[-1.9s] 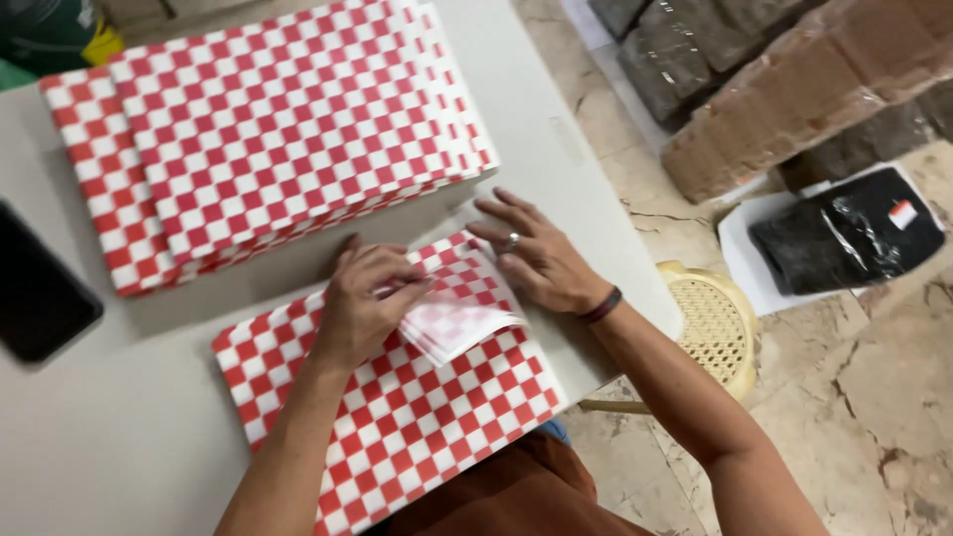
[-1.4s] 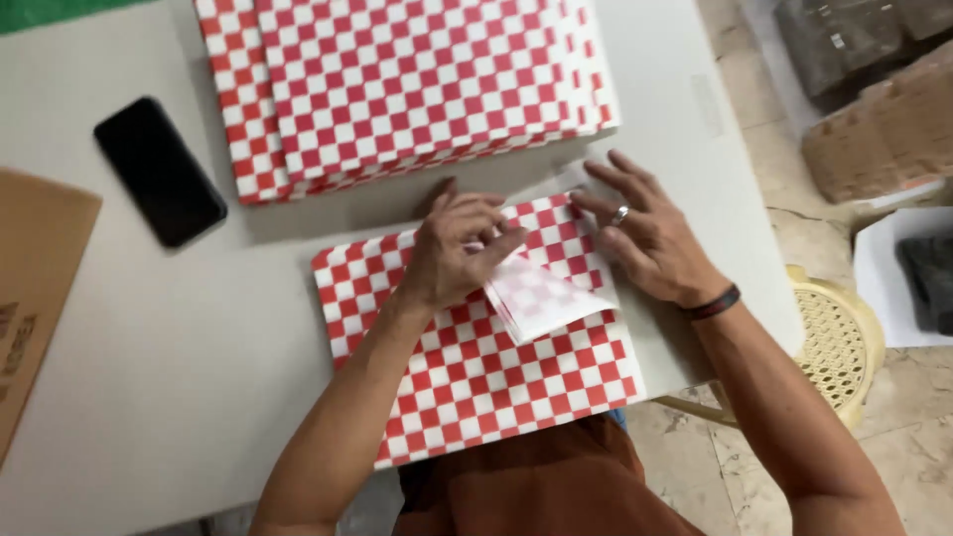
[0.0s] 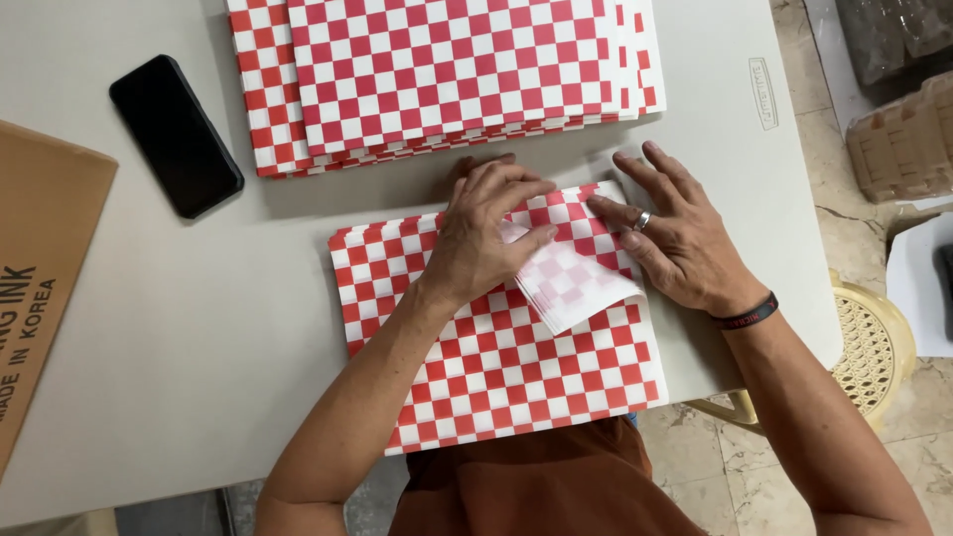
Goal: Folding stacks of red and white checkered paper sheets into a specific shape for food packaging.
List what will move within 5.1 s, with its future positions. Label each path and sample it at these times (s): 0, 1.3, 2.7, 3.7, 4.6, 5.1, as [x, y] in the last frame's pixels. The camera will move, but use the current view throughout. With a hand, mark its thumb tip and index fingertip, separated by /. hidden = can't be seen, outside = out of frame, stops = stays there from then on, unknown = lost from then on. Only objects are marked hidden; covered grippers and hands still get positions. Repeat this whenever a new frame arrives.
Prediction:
left hand: [553, 234]/[550, 194] [546, 227]/[549, 205] [554, 232]/[550, 190] [526, 233]/[532, 233] [550, 228]/[526, 246] [551, 226]/[545, 195]
right hand: [625, 236]/[594, 199] [642, 232]/[612, 172] [641, 236]/[608, 177] [649, 230]/[610, 183] [620, 241]/[589, 208] [656, 230]/[619, 171]

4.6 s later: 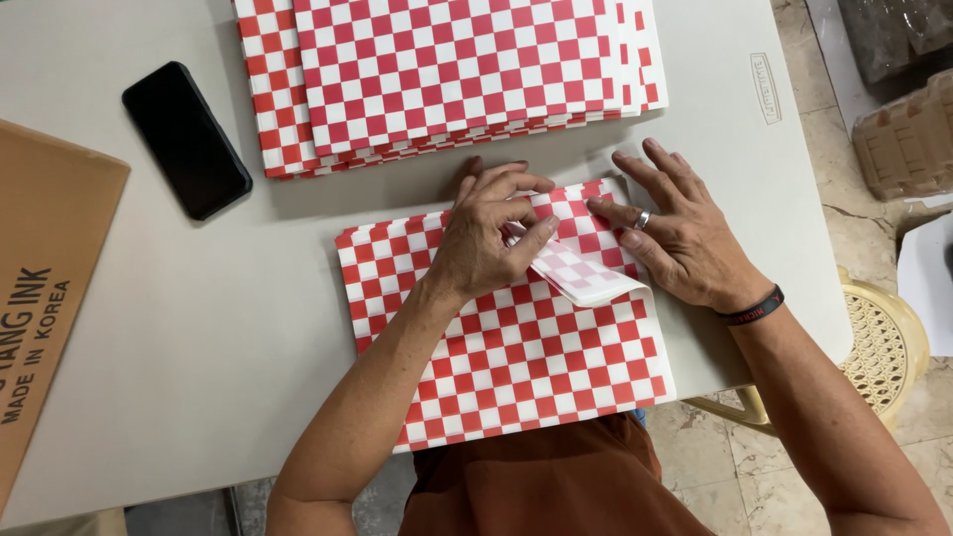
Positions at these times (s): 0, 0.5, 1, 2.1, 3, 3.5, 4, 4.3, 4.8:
left hand: [553, 224]/[530, 243] [554, 222]/[548, 191] [559, 228]/[532, 239] [561, 230]/[538, 234] [562, 229]/[532, 238] [528, 232]/[539, 229] [554, 223]/[525, 251] [562, 232]/[536, 235] [559, 219]/[536, 246]
right hand: [622, 235]/[592, 204] [659, 224]/[620, 166] [619, 235]/[592, 197] [624, 232]/[595, 202] [631, 224]/[601, 198] [657, 214]/[617, 181] [642, 218]/[608, 196] [631, 230]/[597, 198] [640, 221]/[608, 194]

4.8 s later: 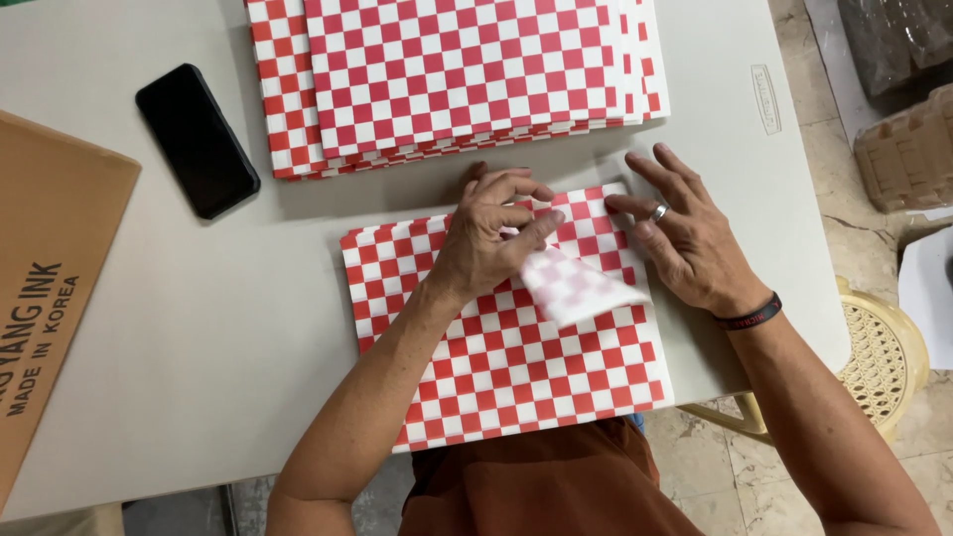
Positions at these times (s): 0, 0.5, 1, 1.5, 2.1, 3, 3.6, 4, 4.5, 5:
left hand: [561, 223]/[538, 250] [544, 234]/[554, 190] [564, 232]/[535, 241] [559, 224]/[542, 250] [561, 240]/[556, 211] [563, 223]/[549, 221] [565, 231]/[545, 190] [567, 229]/[535, 241] [563, 219]/[536, 246] [563, 232]/[549, 227]
right hand: [640, 226]/[609, 199] [663, 220]/[623, 185] [630, 234]/[600, 201] [647, 227]/[610, 199] [637, 238]/[603, 196] [656, 221]/[618, 191] [646, 230]/[612, 189] [639, 226]/[607, 201] [652, 218]/[616, 197] [626, 241]/[595, 205]

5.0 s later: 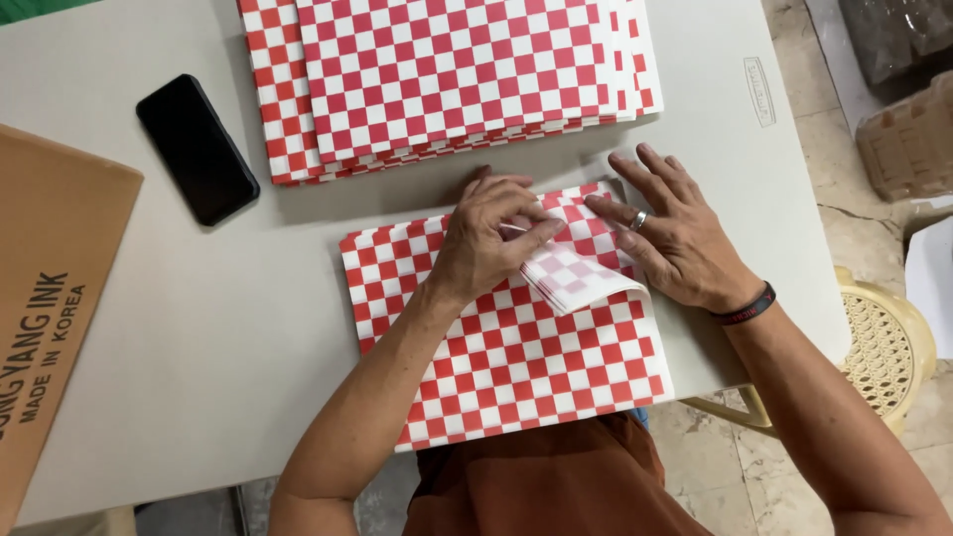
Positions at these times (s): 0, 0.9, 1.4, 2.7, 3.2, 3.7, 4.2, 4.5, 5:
left hand: [557, 230]/[543, 226] [559, 236]/[548, 229] [554, 240]/[548, 214] [553, 242]/[544, 224] [550, 232]/[555, 193] [561, 231]/[538, 243] [556, 235]/[552, 191] [567, 224]/[546, 244] [556, 230]/[544, 226]
right hand: [618, 237]/[588, 202] [616, 234]/[588, 205] [638, 221]/[610, 171] [627, 216]/[602, 193] [617, 230]/[588, 201] [635, 213]/[605, 194] [643, 216]/[618, 187] [628, 224]/[608, 200] [621, 232]/[593, 206]

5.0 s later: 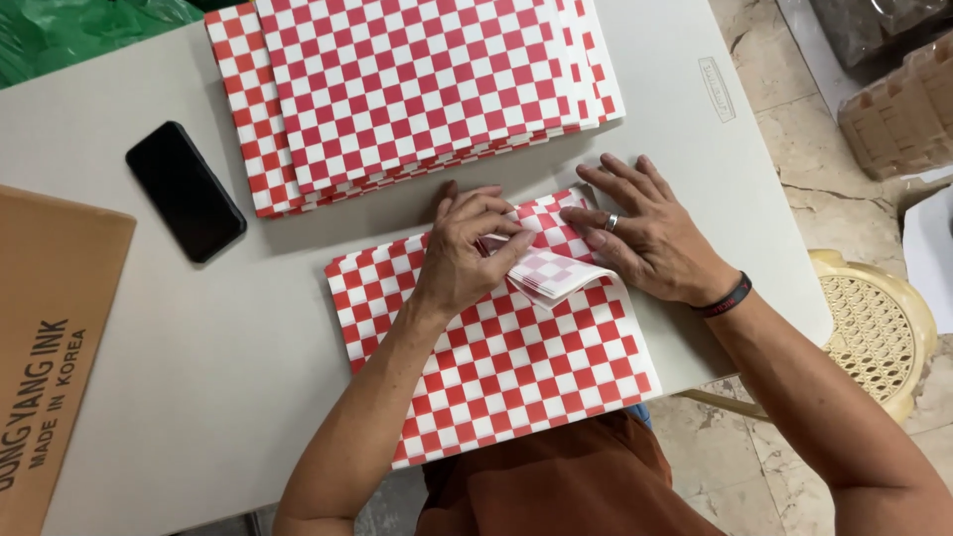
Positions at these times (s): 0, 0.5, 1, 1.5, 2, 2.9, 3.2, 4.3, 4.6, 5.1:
left hand: [529, 239]/[518, 237] [537, 240]/[515, 255] [528, 234]/[516, 245] [532, 236]/[512, 251] [522, 227]/[514, 257] [534, 234]/[511, 251] [533, 238]/[508, 204] [533, 229]/[509, 249] [533, 239]/[512, 206] [535, 229]/[510, 248]
right hand: [589, 236]/[562, 213] [596, 221]/[574, 205] [612, 219]/[576, 205] [593, 231]/[563, 214] [602, 223]/[571, 205] [598, 225]/[571, 205] [614, 220]/[578, 195] [605, 221]/[573, 205] stops

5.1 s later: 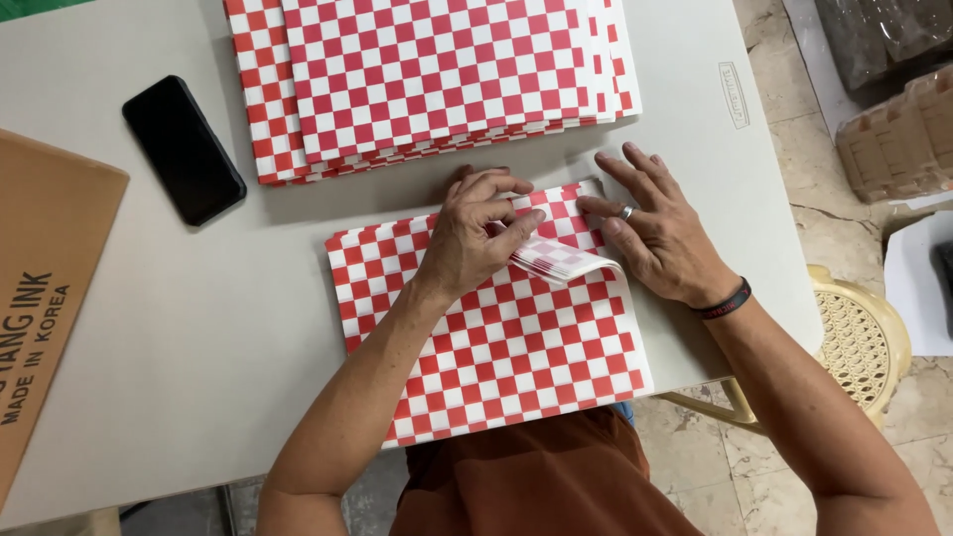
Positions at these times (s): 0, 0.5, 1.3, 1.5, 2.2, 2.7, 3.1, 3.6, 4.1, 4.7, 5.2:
left hand: [544, 220]/[516, 236] [543, 238]/[531, 225] [537, 219]/[521, 225] [540, 216]/[520, 241] [531, 208]/[520, 246] [510, 212]/[521, 238] [481, 232]/[524, 205] [541, 227]/[508, 239] [537, 224]/[524, 209] [541, 223]/[512, 237] [533, 212]/[514, 231]
right hand: [609, 220]/[580, 200] [626, 209]/[589, 179] [625, 209]/[588, 191] [611, 217]/[583, 197] [613, 215]/[585, 199] [656, 204]/[610, 169] [653, 198]/[610, 166] [603, 220]/[582, 197] [633, 209]/[592, 180] [604, 224]/[576, 203] [631, 205]/[591, 197]

